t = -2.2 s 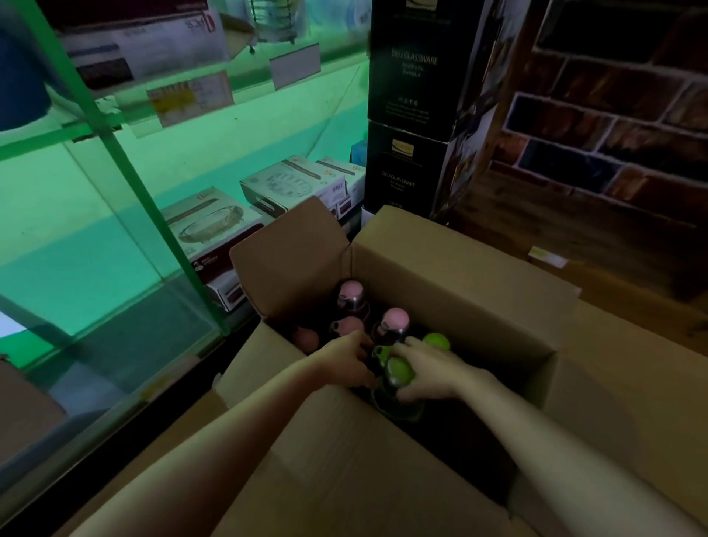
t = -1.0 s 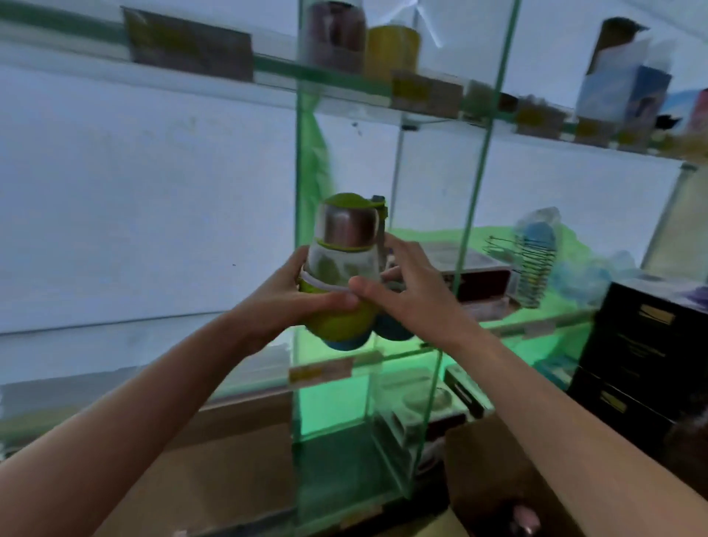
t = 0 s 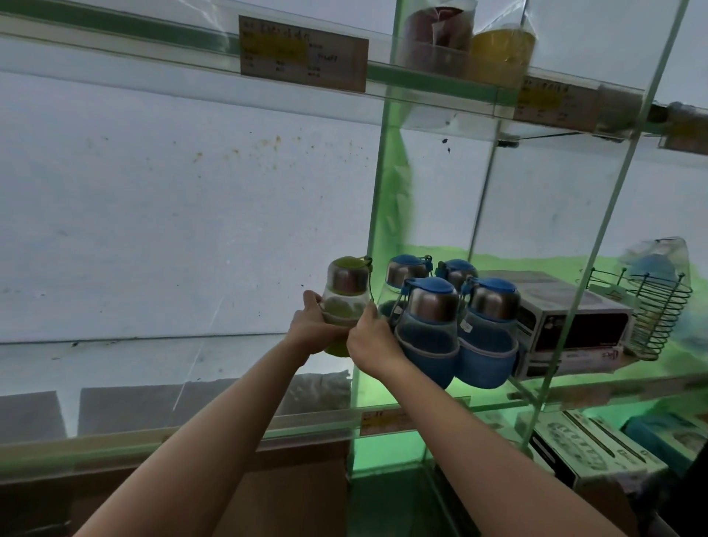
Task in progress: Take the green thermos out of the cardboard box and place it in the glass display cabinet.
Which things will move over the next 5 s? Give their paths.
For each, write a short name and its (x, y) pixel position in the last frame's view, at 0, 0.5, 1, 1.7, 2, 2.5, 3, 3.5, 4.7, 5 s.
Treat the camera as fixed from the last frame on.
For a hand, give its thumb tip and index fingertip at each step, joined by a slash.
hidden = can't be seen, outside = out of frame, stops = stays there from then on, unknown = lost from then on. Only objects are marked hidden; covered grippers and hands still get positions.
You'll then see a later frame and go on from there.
green thermos with steel cap: outside outside outside outside outside outside outside (653, 489) (360, 337) (362, 336)
left hand: (358, 328)/(325, 305) (374, 308)/(353, 284) outside/(685, 502) outside outside outside outside outside/(660, 467) (379, 355)/(353, 315) (383, 356)/(353, 313)
right hand: (361, 330)/(373, 300) (376, 333)/(377, 289) outside outside outside outside outside (670, 497)/(668, 434) (371, 366)/(373, 327) (392, 373)/(381, 325)

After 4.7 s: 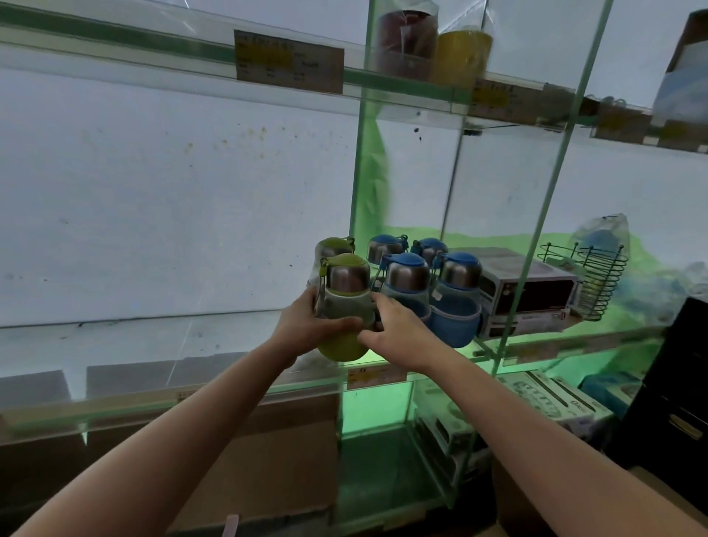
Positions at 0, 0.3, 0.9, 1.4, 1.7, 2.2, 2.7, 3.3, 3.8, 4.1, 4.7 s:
green thermos with steel cap: outside outside outside outside outside outside outside outside (519, 400) (368, 314) (253, 307)
left hand: (362, 320)/(338, 289) (365, 321)/(338, 287) (427, 325)/(415, 298) (598, 484)/(584, 455) outside outside outside outside/(651, 524) (567, 429)/(526, 364) (401, 336)/(381, 269) (273, 304)/(254, 279)
right hand: (356, 329)/(356, 297) (373, 335)/(363, 295) (426, 336)/(418, 297) (598, 500)/(591, 452) outside outside outside outside/(653, 501) (517, 393)/(524, 336) (361, 304)/(374, 278) (230, 296)/(272, 275)

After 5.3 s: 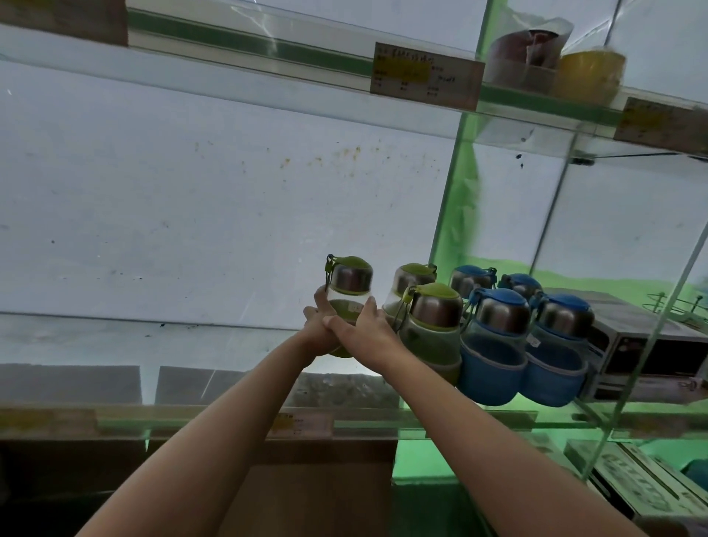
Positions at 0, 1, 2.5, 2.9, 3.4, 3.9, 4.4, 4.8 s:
left hand: (353, 312)/(328, 294) (376, 313)/(360, 296) outside unknown
right hand: (327, 312)/(370, 290) (406, 327)/(410, 293) outside outside outside outside outside outside

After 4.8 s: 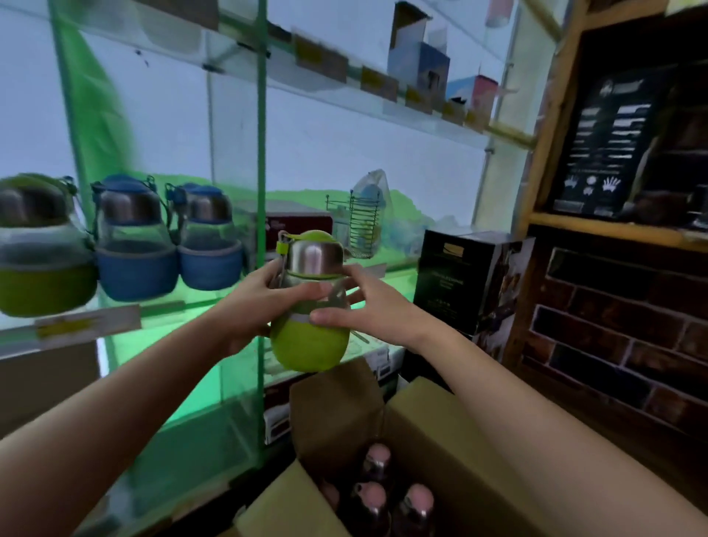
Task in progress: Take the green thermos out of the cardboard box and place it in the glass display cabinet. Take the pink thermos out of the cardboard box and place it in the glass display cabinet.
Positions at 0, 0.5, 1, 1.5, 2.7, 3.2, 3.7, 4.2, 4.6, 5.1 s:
green thermos with steel cap: (311, 301) outside outside outside hidden hidden hidden hidden outside outside
pink thermos with steel cap: (415, 510) (415, 510) (415, 510) (415, 510) (415, 510) (415, 510) (414, 504) (406, 434) (314, 379) outside
left hand: (328, 289)/(322, 270) outside/(17, 198) outside outside (369, 410)/(347, 391) (404, 490)/(396, 472) (402, 499)/(401, 487) (415, 452)/(398, 412) (323, 387)/(321, 358) outside
right hand: (307, 312)/(322, 271) outside/(17, 203) outside outside (364, 430)/(371, 385) (414, 497)/(420, 462) (410, 513)/(412, 476) (395, 419)/(407, 388) (289, 351)/(322, 313) outside

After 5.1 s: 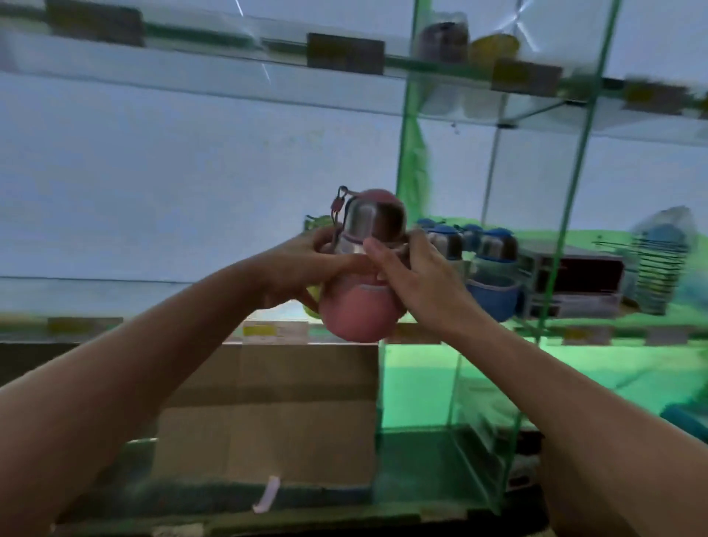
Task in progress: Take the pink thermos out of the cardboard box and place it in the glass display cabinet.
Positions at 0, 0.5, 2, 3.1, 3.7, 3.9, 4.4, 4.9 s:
pink thermos with steel cap: (364, 267) (251, 247) (273, 247) stops
pink thermos with steel cap: hidden hidden hidden outside outside outside (627, 409) (318, 244)
left hand: (374, 264)/(376, 240) (261, 244)/(264, 231) (465, 323)/(454, 307) outside outside outside/(652, 536) (690, 436)/(624, 355) (343, 228)/(342, 194)
right hand: (366, 239)/(383, 244) (237, 267)/(268, 236) (464, 344)/(474, 276) outside outside outside/(695, 517) (597, 373)/(619, 348) (298, 200)/(336, 179)

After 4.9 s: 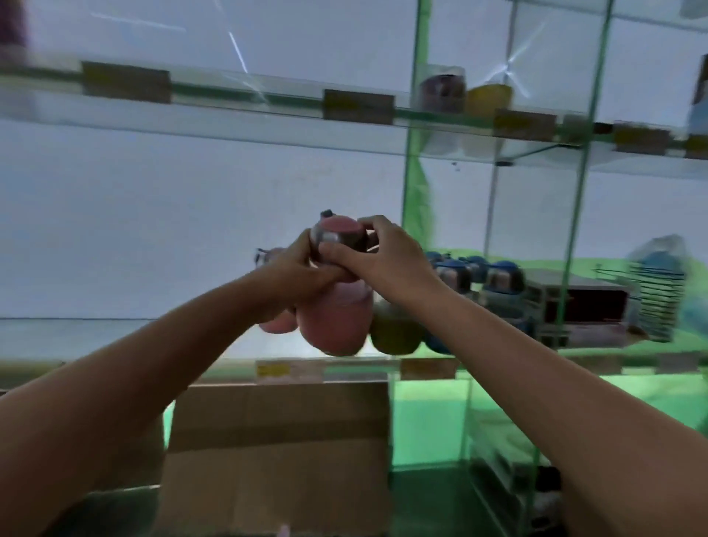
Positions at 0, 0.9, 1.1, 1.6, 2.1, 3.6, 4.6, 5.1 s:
pink thermos with steel cap: (335, 286) (252, 304) stops
pink thermos with steel cap: outside outside outside outside outside outside outside (339, 288)
left hand: (359, 269)/(356, 236) (274, 288)/(239, 272) (284, 278)/(243, 250) (422, 332)/(396, 303) (669, 531)/(629, 493) outside outside/(674, 409) (365, 257)/(357, 220)
right hand: (317, 244)/(349, 222) (249, 275)/(272, 259) (267, 267)/(290, 252) (423, 311)/(433, 294) (655, 510)/(656, 487) outside (644, 423)/(660, 382) (325, 233)/(358, 220)

